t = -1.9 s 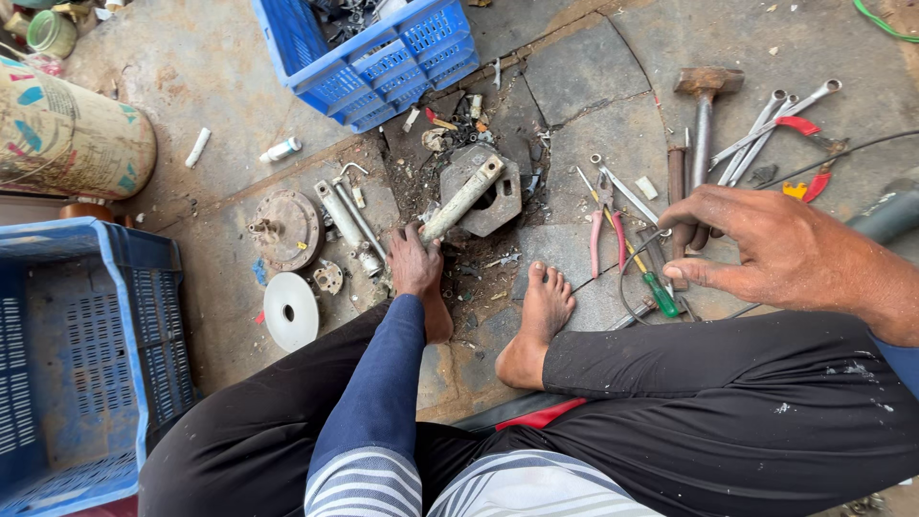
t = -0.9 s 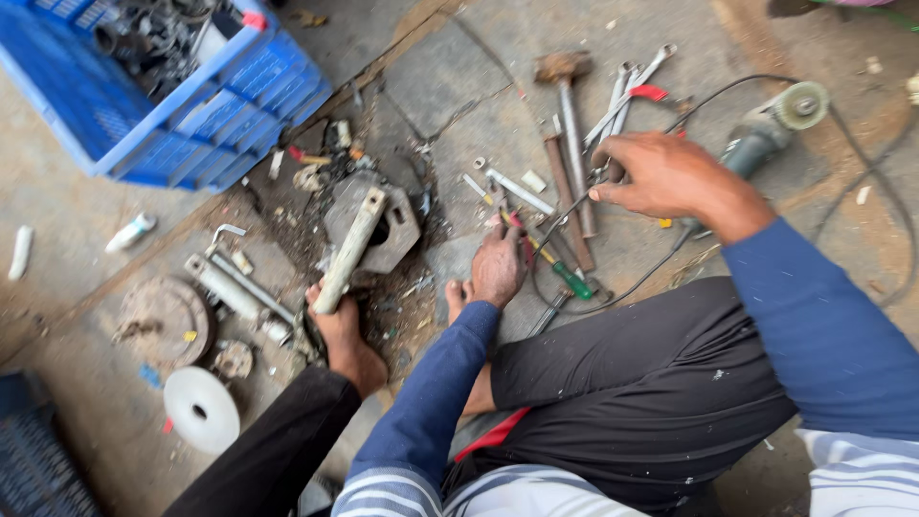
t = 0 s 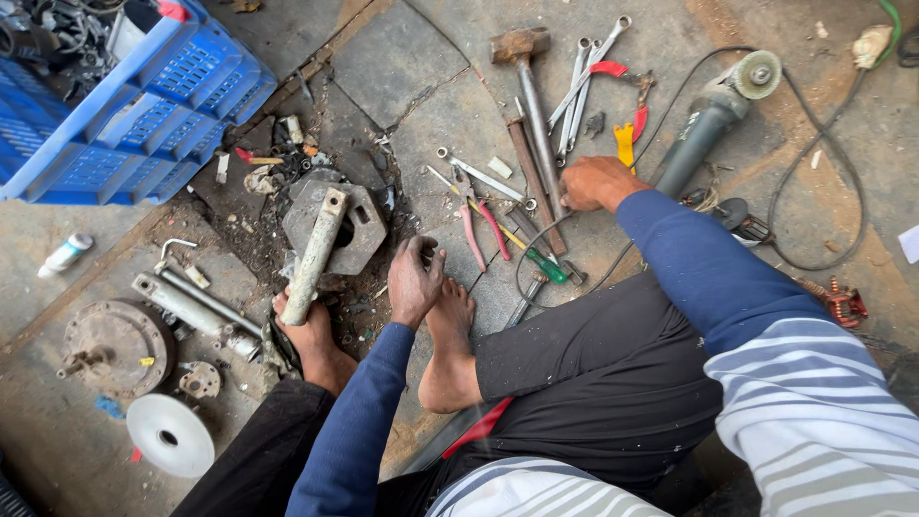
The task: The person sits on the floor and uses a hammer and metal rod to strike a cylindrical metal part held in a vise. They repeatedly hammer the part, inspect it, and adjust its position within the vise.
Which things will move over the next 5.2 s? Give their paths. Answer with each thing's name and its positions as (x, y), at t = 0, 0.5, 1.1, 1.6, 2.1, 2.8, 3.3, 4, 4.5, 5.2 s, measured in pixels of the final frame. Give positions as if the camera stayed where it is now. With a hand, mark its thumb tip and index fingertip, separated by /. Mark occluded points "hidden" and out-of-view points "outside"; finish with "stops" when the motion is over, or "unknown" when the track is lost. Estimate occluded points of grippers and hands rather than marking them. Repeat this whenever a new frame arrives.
steel chisel rod: (526, 300) (532, 303) (510, 289) (425, 247) (277, 218) (280, 227) (287, 232) (279, 247) (280, 247) (289, 243)
left hand: (442, 254)/(431, 248) (512, 314)/(497, 307) (495, 293)/(479, 292) (438, 234)/(420, 237) (293, 210)/(280, 213) (291, 220)/(275, 217) (298, 226)/(285, 222) (292, 228)/(276, 240) (299, 228)/(288, 242) (312, 226)/(295, 222)
right hand: (566, 203)/(571, 194) (557, 198)/(561, 188) (550, 206)/(572, 189) (553, 206)/(572, 187) (563, 212)/(587, 191) (597, 194)/(594, 183) (549, 159)/(562, 152) (541, 159)/(558, 155) stops

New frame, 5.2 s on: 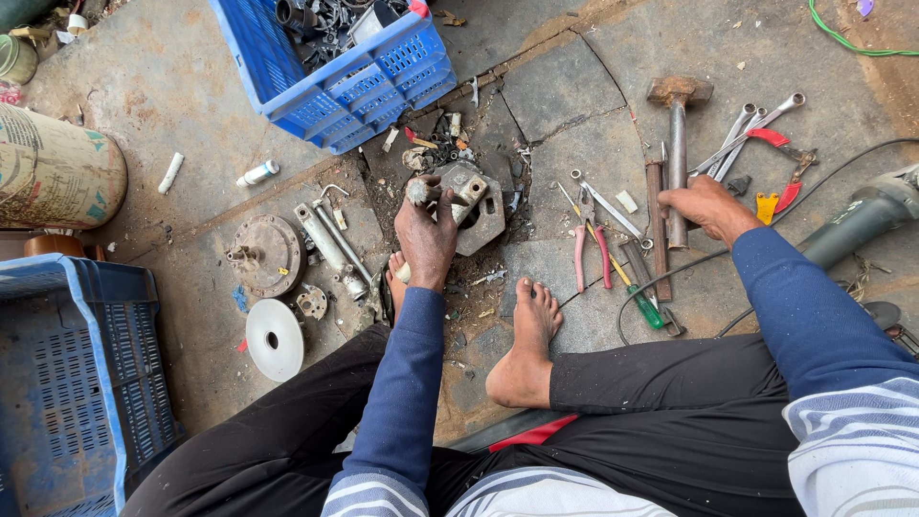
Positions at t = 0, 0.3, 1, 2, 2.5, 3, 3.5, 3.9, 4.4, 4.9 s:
rusty metal-handled hammer: (678, 148) (681, 144) (644, 96) (542, 119) (551, 85) (566, 66) (534, 140) (588, 25) outside outside
steel chisel rod: (435, 194) (437, 188) (454, 181) (451, 188) (448, 186) (444, 180) (451, 187) (443, 183) (443, 182) (435, 172)
left hand: (449, 191)/(437, 184) (454, 188)/(443, 186) (469, 185)/(458, 171) (469, 193)/(456, 170) (468, 196)/(455, 174) (470, 196)/(453, 169) (472, 194)/(457, 177) (466, 193)/(457, 180) (467, 193)/(456, 176) (457, 186)/(449, 160)
right hand: (665, 206)/(680, 203) (658, 178)/(656, 182) (645, 168)/(623, 180) (600, 226)/(592, 148) (608, 224)/(609, 147) (627, 216)/(623, 133) (585, 223)/(578, 170) (601, 154)/(600, 156) (660, 123)/(642, 144) (636, 111)/(643, 148)

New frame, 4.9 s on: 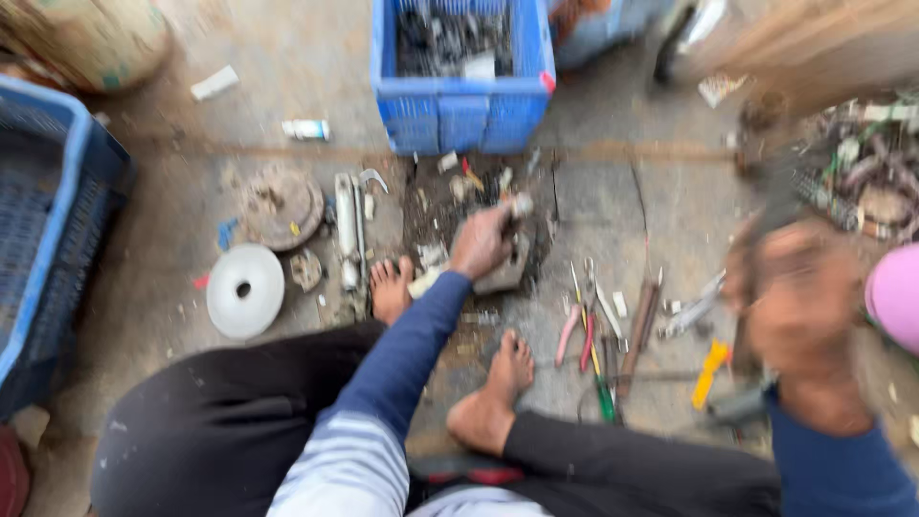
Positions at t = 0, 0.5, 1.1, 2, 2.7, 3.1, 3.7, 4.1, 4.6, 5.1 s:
cream-painted metal pipe: (427, 281) (427, 281) (427, 281) (427, 281) (427, 281) (363, 256) (435, 211) (540, 245) (573, 266) (574, 270)
rusty metal-handled hammer: (790, 158) (613, 253) (630, 326) (629, 332) (607, 340) (595, 330) (588, 335) (593, 335) stops
steel chisel rod: (517, 213) (506, 202) (528, 256) (568, 331) (548, 337) stops
left hand: (517, 232)/(521, 208) (508, 206)/(514, 213) (531, 264)/(519, 251) (563, 322)/(537, 299) (438, 250)/(418, 240) (378, 270)/(348, 262) (431, 233)/(423, 201) (544, 263)/(544, 221) (563, 282)/(575, 244) (573, 293)/(577, 250)
right hand: (781, 251)/(742, 276) (636, 308)/(635, 323) (609, 346)/(608, 340) (613, 347)/(618, 358) (590, 357)/(610, 363) (583, 352)/(600, 364) (576, 352)/(594, 356) (578, 355)/(598, 359) stops

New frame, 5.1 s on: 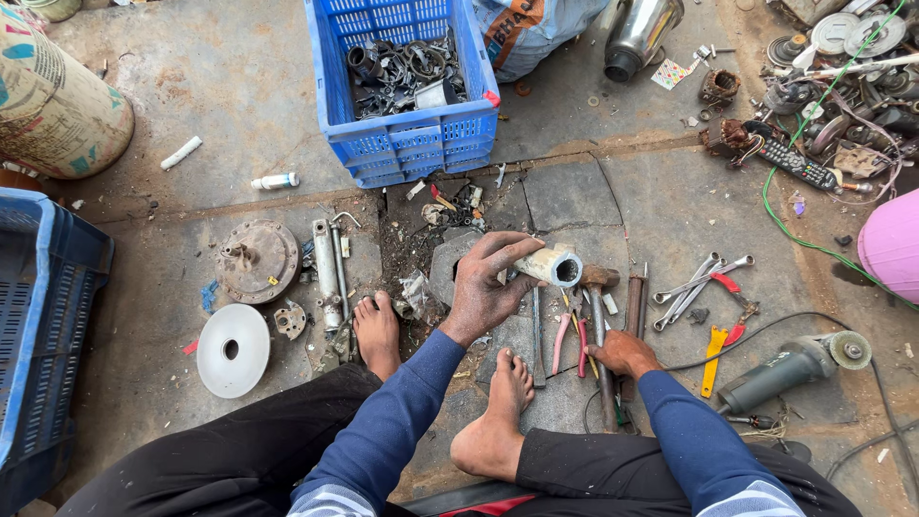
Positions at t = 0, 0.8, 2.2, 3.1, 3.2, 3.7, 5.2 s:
cream-painted metal pipe: (540, 263) (538, 256) (583, 294) (521, 236) (524, 238) (525, 241) (507, 262)
left hand: (548, 286)/(542, 243) (551, 284)/(540, 240) (582, 307)/(585, 270) (479, 219)/(510, 210) (481, 220)/(513, 210) (480, 223)/(517, 214) (561, 266)/(538, 260)

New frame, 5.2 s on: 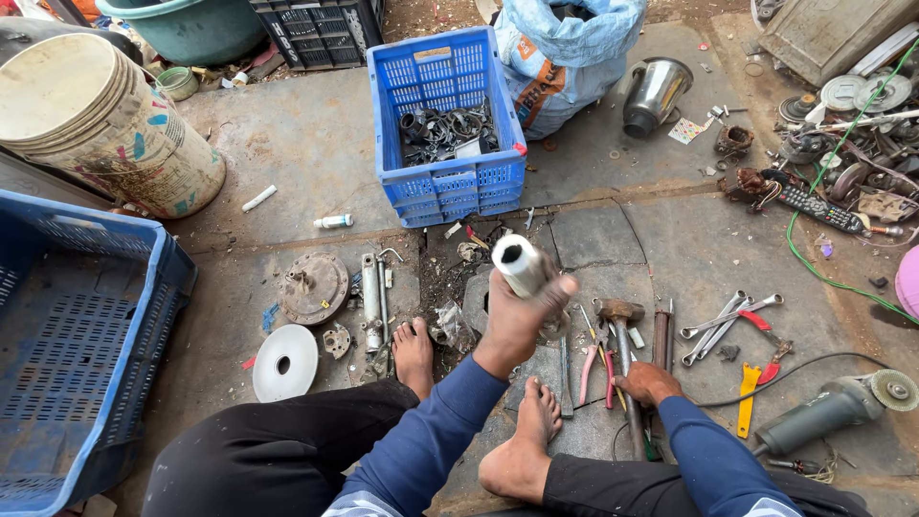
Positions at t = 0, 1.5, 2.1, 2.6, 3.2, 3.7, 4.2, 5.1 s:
cream-painted metal pipe: (527, 280) (594, 372) (633, 419) (601, 368) (485, 276) (476, 280) (480, 277) (305, 251)
rusty metal-handled hammer: (626, 359) (628, 393) (620, 357) (621, 354) (619, 364) (618, 363) (616, 366) (623, 351)
left hand: (574, 285)/(555, 282) (638, 373)/(611, 362) (670, 423)/(646, 405) (638, 375)/(618, 365) (480, 249)/(478, 257) (493, 268)/(483, 269) (499, 267)/(488, 268) (345, 251)/(339, 250)
right hand: (609, 380)/(632, 394) (613, 391)/(632, 395) (610, 382)/(633, 384) (619, 387)/(633, 387) (607, 387)/(629, 391) (607, 388)/(628, 390) (604, 390)/(625, 397) (477, 392)/(501, 382)

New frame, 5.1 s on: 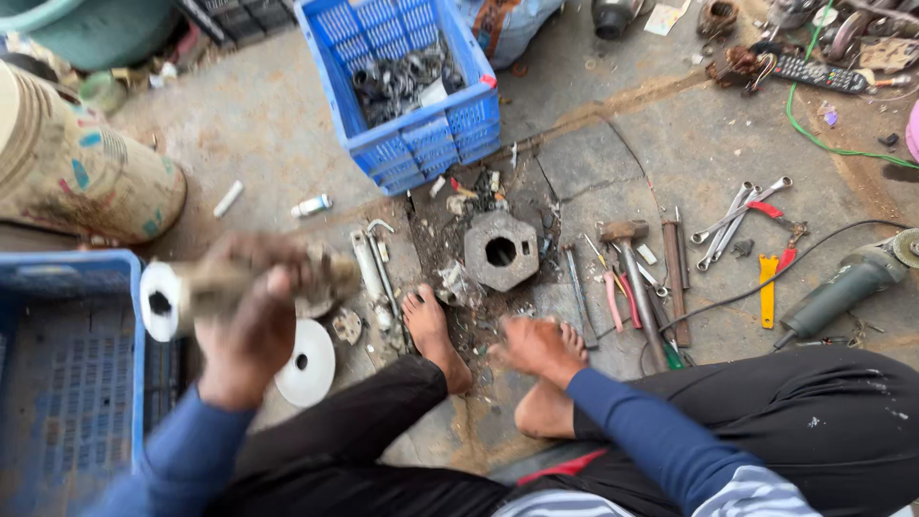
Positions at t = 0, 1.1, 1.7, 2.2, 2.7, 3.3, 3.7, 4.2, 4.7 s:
cream-painted metal pipe: (244, 289) (252, 305) (456, 202) (339, 203) (241, 348) (270, 381) (240, 357) (248, 334) (261, 347)
hexagonal iron block with hole: (501, 250) (501, 250) (501, 250) (501, 250) (489, 250) (488, 242) (499, 285) (506, 329) (476, 305)
left hand: (289, 276)/(283, 275) (282, 294)/(271, 291) (484, 196)/(470, 196) (365, 215)/(379, 198) (229, 342)/(233, 357) (217, 400)/(218, 404) (202, 367)/(216, 376) (210, 342)/(230, 348) (211, 359)/(223, 335)
right hand: (490, 347)/(511, 331) (490, 374)/(490, 350) (527, 329)/(531, 311) (506, 297)/(501, 265) (500, 287)/(495, 269) (498, 293)/(497, 262) (497, 337)/(516, 307) (504, 374)/(522, 341) (479, 329)/(486, 305)

